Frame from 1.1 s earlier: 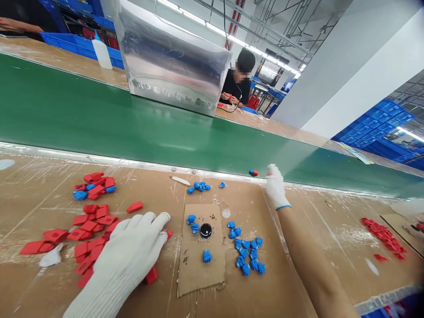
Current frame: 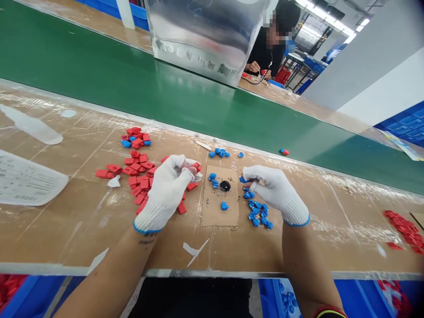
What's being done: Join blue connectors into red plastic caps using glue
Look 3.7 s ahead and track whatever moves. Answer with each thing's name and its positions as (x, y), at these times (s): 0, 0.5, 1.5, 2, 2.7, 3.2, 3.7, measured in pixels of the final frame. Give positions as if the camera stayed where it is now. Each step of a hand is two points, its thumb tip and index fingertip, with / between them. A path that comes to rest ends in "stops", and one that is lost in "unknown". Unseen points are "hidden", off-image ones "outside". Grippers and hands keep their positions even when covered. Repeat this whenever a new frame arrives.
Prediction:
red plastic cap: (196, 167) (196, 166) (195, 165) (208, 179) (214, 188) (215, 192) (213, 189)
blue plastic connector: (243, 179) (229, 185) (229, 184) (239, 176) (228, 187) (227, 187) (222, 186)
left hand: (198, 168)/(186, 167) (200, 169)/(197, 164) (199, 171)/(197, 165) (214, 188)/(212, 180) (220, 197)/(215, 188) (213, 184)/(220, 198) (212, 180)/(217, 196)
right hand: (250, 183)/(244, 183) (241, 186)/(230, 189) (237, 183)/(227, 187) (240, 178)/(238, 173) (225, 192)/(227, 189) (224, 191)/(224, 189) (220, 187)/(220, 193)

